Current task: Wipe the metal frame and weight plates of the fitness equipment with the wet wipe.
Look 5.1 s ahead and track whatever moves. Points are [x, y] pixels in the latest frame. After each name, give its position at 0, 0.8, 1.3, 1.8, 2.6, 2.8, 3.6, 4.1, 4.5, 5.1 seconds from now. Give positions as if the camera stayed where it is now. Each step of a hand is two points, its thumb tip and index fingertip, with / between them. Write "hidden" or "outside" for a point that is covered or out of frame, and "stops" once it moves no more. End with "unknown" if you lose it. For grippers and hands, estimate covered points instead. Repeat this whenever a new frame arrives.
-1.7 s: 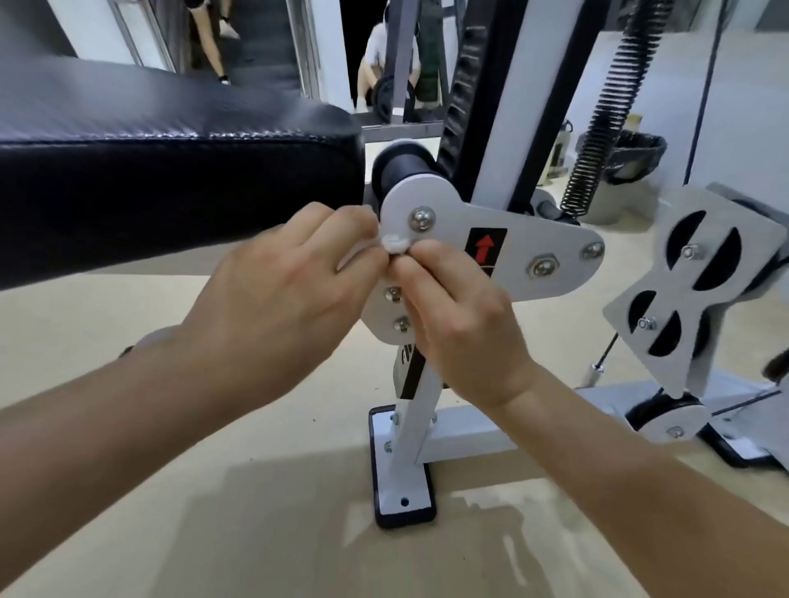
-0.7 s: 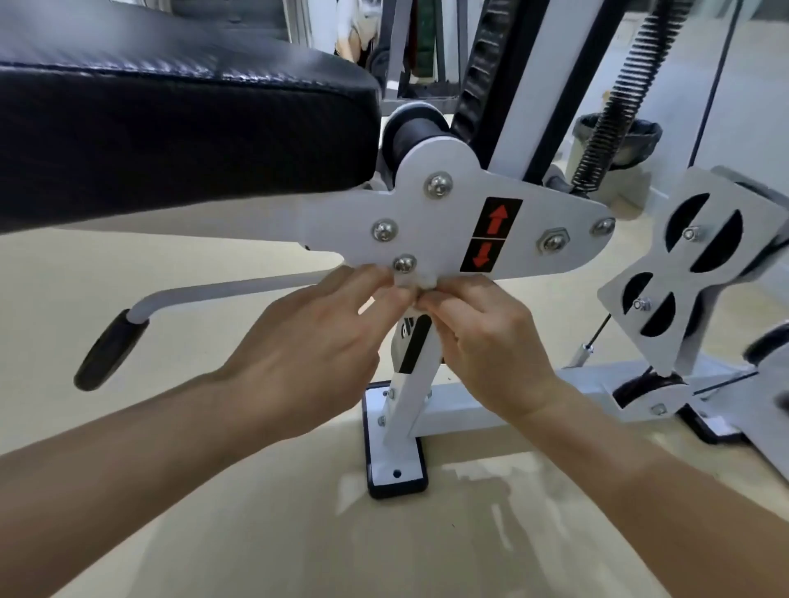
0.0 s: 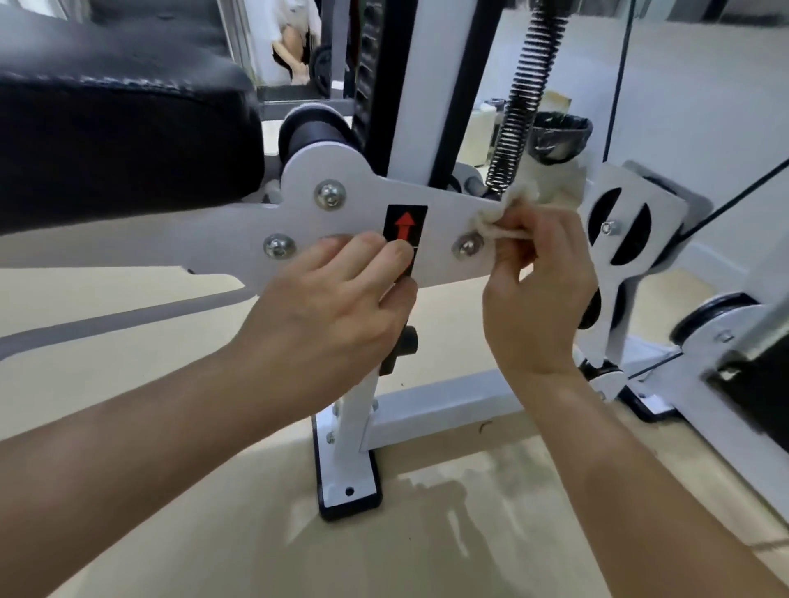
white wet wipe: [503, 213] [321, 275] [130, 241] outside [305, 196] [310, 158] hidden hidden hidden hidden
left hand: [375, 283]/[383, 283] [216, 362]/[265, 329] [83, 393]/[144, 319] outside [294, 197]/[282, 187] [363, 210]/[346, 218] [438, 30]/outside outside outside outside
right hand: [517, 230]/[505, 223] [343, 288]/[334, 286] [158, 269]/[138, 239] [54, 334]/[25, 336] [373, 277]/[353, 245] [424, 278]/[402, 253] [529, 1]/outside outside outside outside

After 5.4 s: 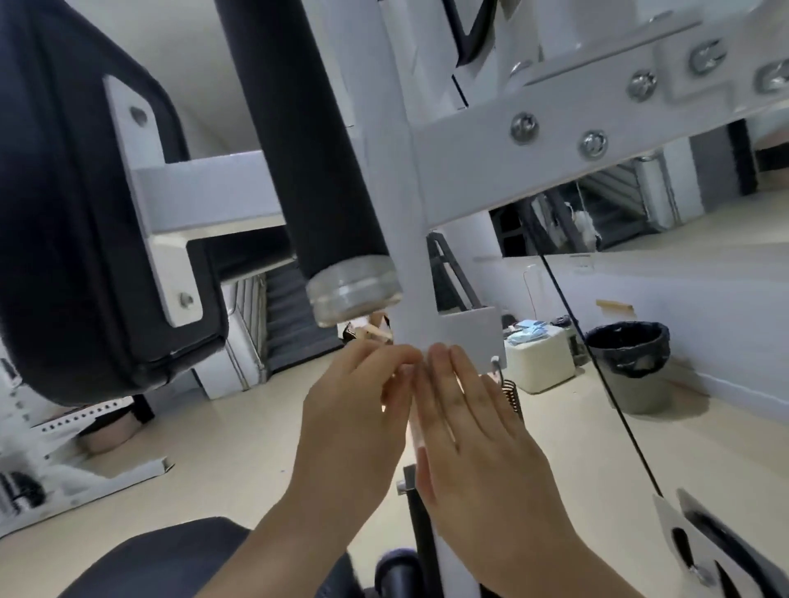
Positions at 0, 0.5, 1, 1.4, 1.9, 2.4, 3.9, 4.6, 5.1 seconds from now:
white wet wipe: hidden hidden hidden [448, 326] [515, 335] [472, 293] [486, 180] [454, 176] [580, 160]
left hand: [410, 371]/[426, 355] [382, 379]/[414, 291] [409, 438]/[407, 352] [435, 365]/[429, 326] [474, 345]/[461, 362] [442, 347]/[441, 374] [483, 280]/[461, 178] [419, 312]/[410, 228] [453, 283]/[448, 170]
right hand: [432, 446]/[432, 366] [416, 400]/[419, 317] [445, 462]/[446, 389] [434, 383]/[446, 315] [549, 292]/[527, 308] [447, 326]/[438, 335] [480, 189]/[501, 110] [487, 210]/[467, 104] [597, 171]/[631, 48]

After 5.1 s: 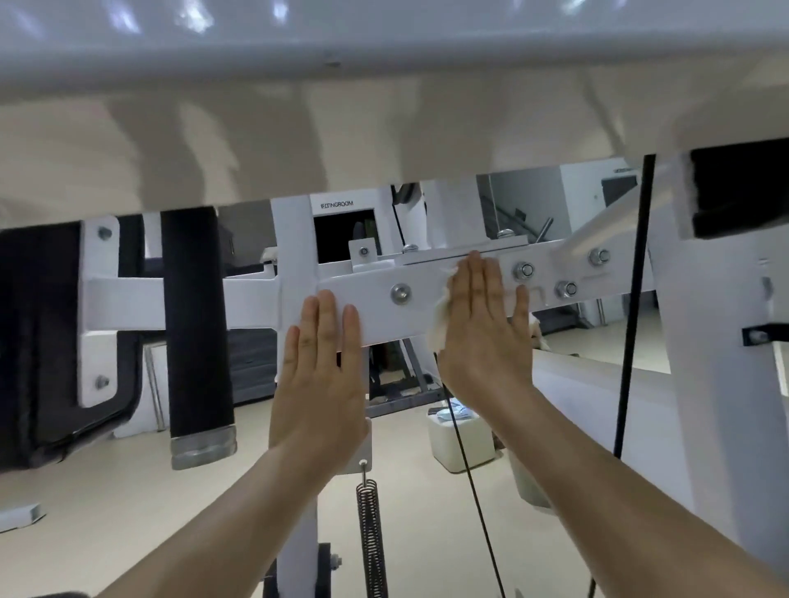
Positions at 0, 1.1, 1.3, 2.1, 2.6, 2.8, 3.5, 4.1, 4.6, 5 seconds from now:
white wet wipe: [440, 318] [363, 309] [350, 315] [404, 319] [396, 357] [434, 348] [522, 307] [477, 312] [477, 282] [478, 258]
left hand: [338, 394]/[343, 310] [348, 311]/[357, 298] [325, 326]/[330, 299] [363, 377]/[378, 311] [364, 351]/[384, 303] [355, 360]/[372, 325] [440, 354]/[459, 292] [452, 336]/[471, 281] [458, 309]/[483, 258] [462, 245]/[448, 186]
right hand: [454, 326]/[472, 257] [371, 309]/[361, 292] [369, 306]/[366, 301] [421, 328]/[413, 306] [421, 356]/[405, 349] [458, 344]/[448, 329] [526, 300]/[516, 305] [477, 316]/[478, 307] [480, 282]/[462, 290] [462, 334]/[486, 262]

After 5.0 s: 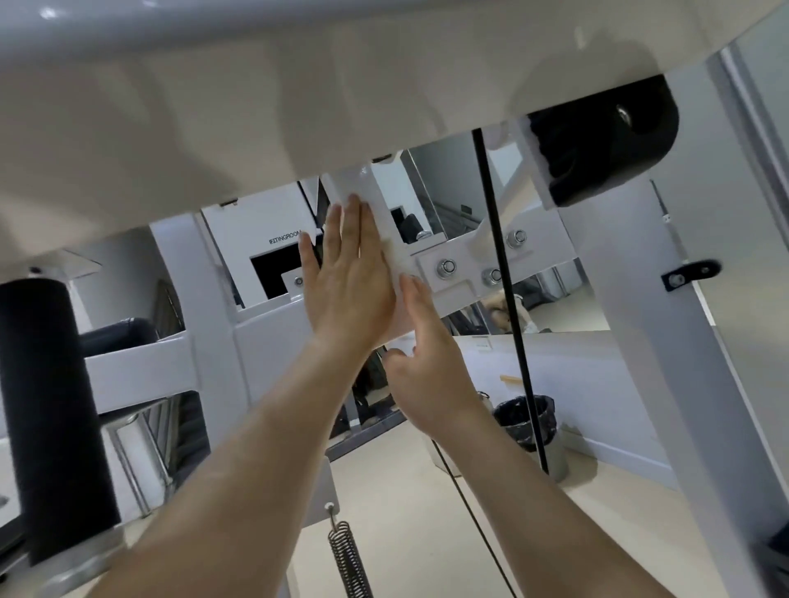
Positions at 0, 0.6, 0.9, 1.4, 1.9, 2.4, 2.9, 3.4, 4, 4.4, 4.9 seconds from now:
white wet wipe: [399, 264] [408, 273] [328, 351] [299, 367] outside outside outside outside outside outside outside
left hand: [381, 254]/[351, 199] [404, 309]/[399, 254] [310, 388]/[318, 330] [285, 390]/[288, 341] outside outside outside outside outside outside outside
right hand: [396, 345]/[404, 267] [396, 365]/[406, 294] [373, 407]/[364, 328] [354, 459]/[338, 390] outside outside outside outside outside outside outside

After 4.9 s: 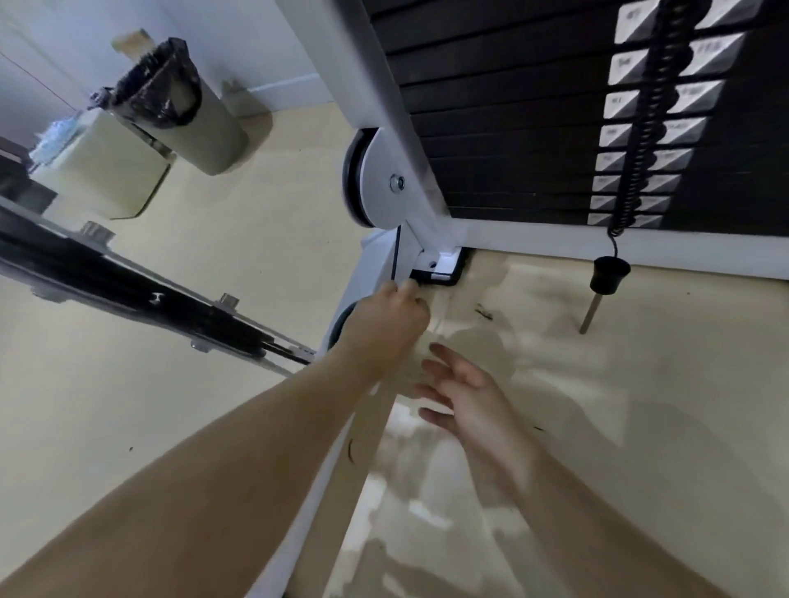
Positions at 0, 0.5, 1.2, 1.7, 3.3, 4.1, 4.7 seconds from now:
white wet wipe: [413, 370] [396, 318] [375, 389] hidden hidden [550, 271] [413, 81]
left hand: [375, 350]/[395, 342] [387, 357]/[393, 333] [323, 434]/[345, 401] [326, 461]/[321, 464] [319, 487]/[341, 460] [458, 253]/[471, 267] outside
right hand: [437, 384]/[420, 347] [399, 324]/[397, 319] [381, 382]/[375, 366] [327, 443]/[320, 429] [312, 531]/[305, 539] [630, 277]/[584, 293] [438, 87]/[479, 108]

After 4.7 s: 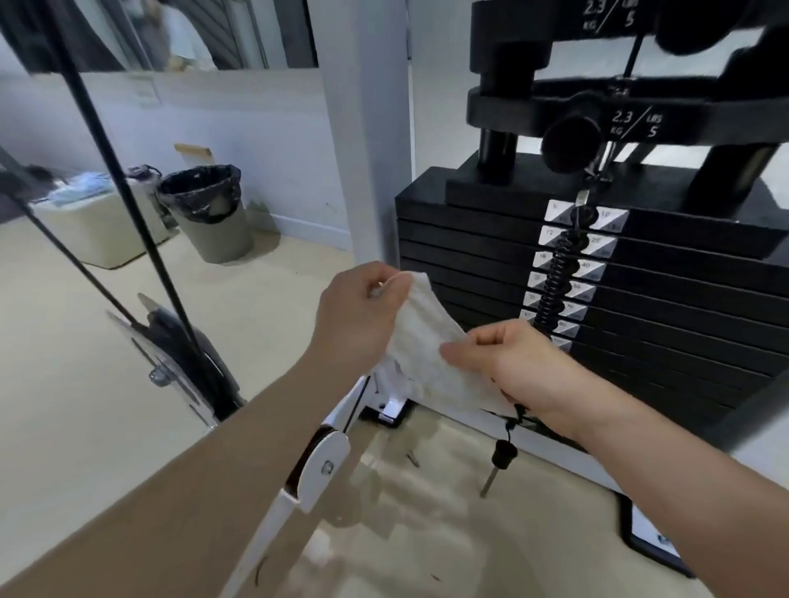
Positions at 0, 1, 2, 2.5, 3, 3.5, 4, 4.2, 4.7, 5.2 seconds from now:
white wet wipe: [425, 345] [372, 168] [325, 62] outside outside [372, 116] [385, 251] [369, 263] [377, 329] [391, 346]
left hand: [408, 272]/[415, 288] [393, 184]/[362, 187] unknown
right hand: [435, 349]/[450, 369] [402, 161]/[405, 182] [323, 19]/[380, 14] [397, 14]/outside [386, 57]/[395, 33] [378, 168]/[376, 93] [361, 317]/[376, 248] [353, 304]/[387, 241] [338, 346]/[362, 335] [369, 368]/[375, 345]

